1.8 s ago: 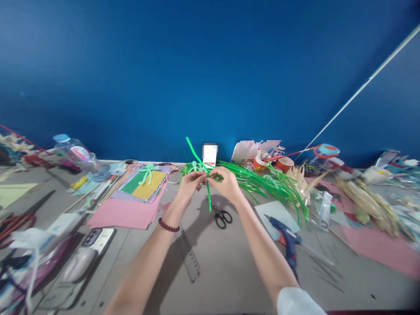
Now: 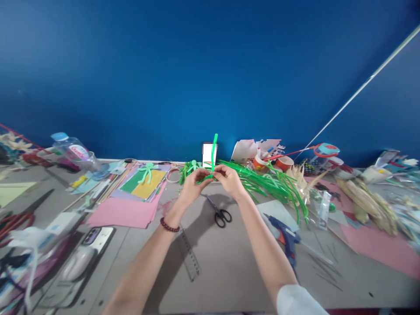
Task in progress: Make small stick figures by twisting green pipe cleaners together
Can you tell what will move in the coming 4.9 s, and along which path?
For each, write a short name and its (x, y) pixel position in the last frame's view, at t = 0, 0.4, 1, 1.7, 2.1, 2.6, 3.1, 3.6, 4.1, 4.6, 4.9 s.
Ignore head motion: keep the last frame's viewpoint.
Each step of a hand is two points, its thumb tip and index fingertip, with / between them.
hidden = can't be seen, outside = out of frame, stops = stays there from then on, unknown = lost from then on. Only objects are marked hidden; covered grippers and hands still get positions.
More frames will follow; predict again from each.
left hand: (213, 179)/(210, 175) (212, 184)/(206, 182) (210, 180)/(211, 180) (214, 184)/(210, 178) (215, 182)/(210, 185) (213, 180)/(214, 183) (209, 178)/(209, 181) (213, 180)/(211, 179) (208, 172)/(204, 178) (205, 170)/(201, 176) (207, 173)/(205, 179)
right hand: (212, 172)/(213, 172) (210, 176)/(209, 177) (212, 173)/(211, 173) (211, 175)/(210, 176) (209, 176)/(210, 178) (209, 183)/(212, 179) (211, 182)/(216, 185) (213, 182)/(215, 184) (207, 181)/(212, 186) (208, 179)/(211, 184) (210, 179)/(209, 180)

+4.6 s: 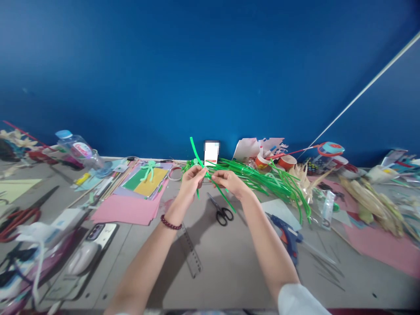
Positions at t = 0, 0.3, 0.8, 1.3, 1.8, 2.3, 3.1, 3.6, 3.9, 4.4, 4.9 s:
twisted green pipe cleaners: (208, 175) (209, 174) (210, 174) (210, 177) (211, 174) (211, 176) (212, 179) (213, 187) (205, 197) (203, 205) (210, 210)
black-handled scissors: (221, 213) (221, 213) (221, 213) (221, 213) (221, 213) (221, 213) (221, 213) (221, 213) (221, 213) (223, 215) (243, 207)
left hand: (207, 168)/(203, 175) (209, 171)/(206, 177) (210, 175)/(207, 174) (214, 178)/(211, 180) (212, 176)/(209, 179) (212, 178)/(211, 179) (211, 180)/(212, 181) (201, 188)/(203, 192) (197, 195)/(202, 191) (204, 210)/(205, 205) (208, 217)/(214, 208)
right hand: (209, 178)/(212, 183) (212, 177)/(211, 178) (213, 177)/(211, 177) (214, 176)/(211, 177) (216, 174)/(213, 175) (216, 174)/(212, 175) (212, 179)/(212, 180) (213, 186)/(215, 191) (203, 195)/(205, 199) (212, 199)/(211, 202) (225, 194)/(227, 199)

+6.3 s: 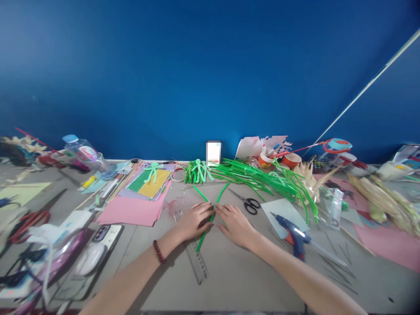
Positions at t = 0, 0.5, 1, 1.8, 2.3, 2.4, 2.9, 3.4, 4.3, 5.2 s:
clear plastic ruler: (197, 260) (197, 260) (197, 260) (197, 260) (197, 260) (197, 260) (197, 260) (197, 260) (197, 260) (194, 247)
left hand: (212, 224)/(217, 212) (211, 225)/(218, 212) (206, 223)/(217, 213) (212, 218)/(216, 216) (213, 212)/(217, 207) (214, 212)/(216, 207) (213, 217)/(215, 203) (209, 218)/(214, 202) (199, 232)/(210, 200) (194, 232)/(207, 199)
right hand: (218, 225)/(213, 209) (219, 222)/(213, 206) (217, 220)/(212, 208) (219, 215)/(215, 205) (217, 216)/(215, 204) (218, 216)/(215, 204) (217, 221)/(216, 203) (222, 228)/(218, 202) (226, 237)/(223, 200) (235, 242)/(228, 202)

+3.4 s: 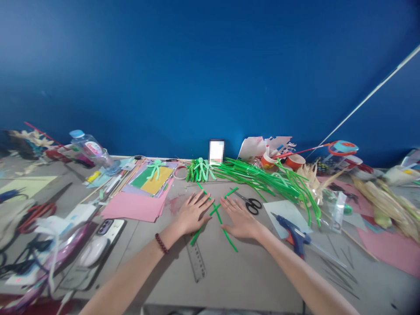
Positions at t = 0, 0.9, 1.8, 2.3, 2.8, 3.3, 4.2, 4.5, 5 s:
clear plastic ruler: (195, 256) (195, 256) (196, 244) (199, 247) stops
left hand: (211, 217)/(215, 200) (200, 229)/(212, 198) (195, 229)/(209, 197) (194, 228)/(207, 196) (197, 228)/(209, 192) (217, 220)/(220, 207) (214, 214)/(216, 214) (211, 212)/(214, 211) (213, 221)/(212, 219)
right hand: (223, 226)/(220, 201) (227, 236)/(225, 199) (236, 241)/(229, 201) (237, 242)/(230, 202) (237, 243)/(229, 203) (222, 219)/(218, 207) (221, 216)/(217, 213) stops

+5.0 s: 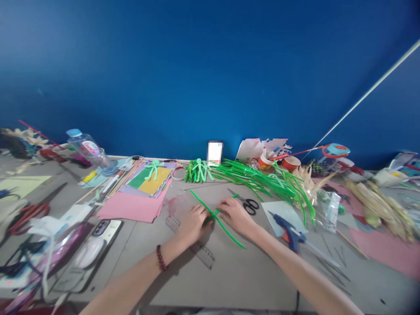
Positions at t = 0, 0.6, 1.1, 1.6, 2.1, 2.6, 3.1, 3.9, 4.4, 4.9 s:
twisted green pipe cleaners: (215, 214) (213, 213) (216, 212) (213, 211) (215, 206) (221, 199) (224, 195) (220, 197) (221, 197) (223, 202)
left hand: (211, 221)/(210, 219) (207, 215)/(207, 218) (208, 216)/(213, 215) (208, 214)/(211, 213) (209, 209)/(215, 206) (221, 198)/(218, 204) (221, 198)/(220, 190) (218, 198)/(221, 196) (217, 197)/(223, 195) (219, 200)/(223, 200)
right hand: (222, 215)/(216, 211) (216, 211)/(214, 212) (220, 215)/(216, 211) (217, 212)/(212, 213) (216, 209)/(215, 208) (228, 198)/(224, 200) (232, 195)/(228, 197) (222, 202)/(222, 204) (224, 200)/(223, 200) (226, 203)/(224, 198)

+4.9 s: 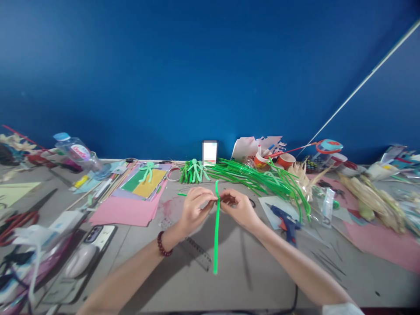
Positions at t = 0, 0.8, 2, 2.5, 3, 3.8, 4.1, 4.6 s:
left hand: (214, 200)/(218, 200) (220, 203)/(221, 195) (216, 196)/(215, 201) (215, 194)/(214, 196) (213, 194)/(214, 189) (215, 195)/(214, 188) (215, 196)/(215, 190) (219, 202)/(218, 196)

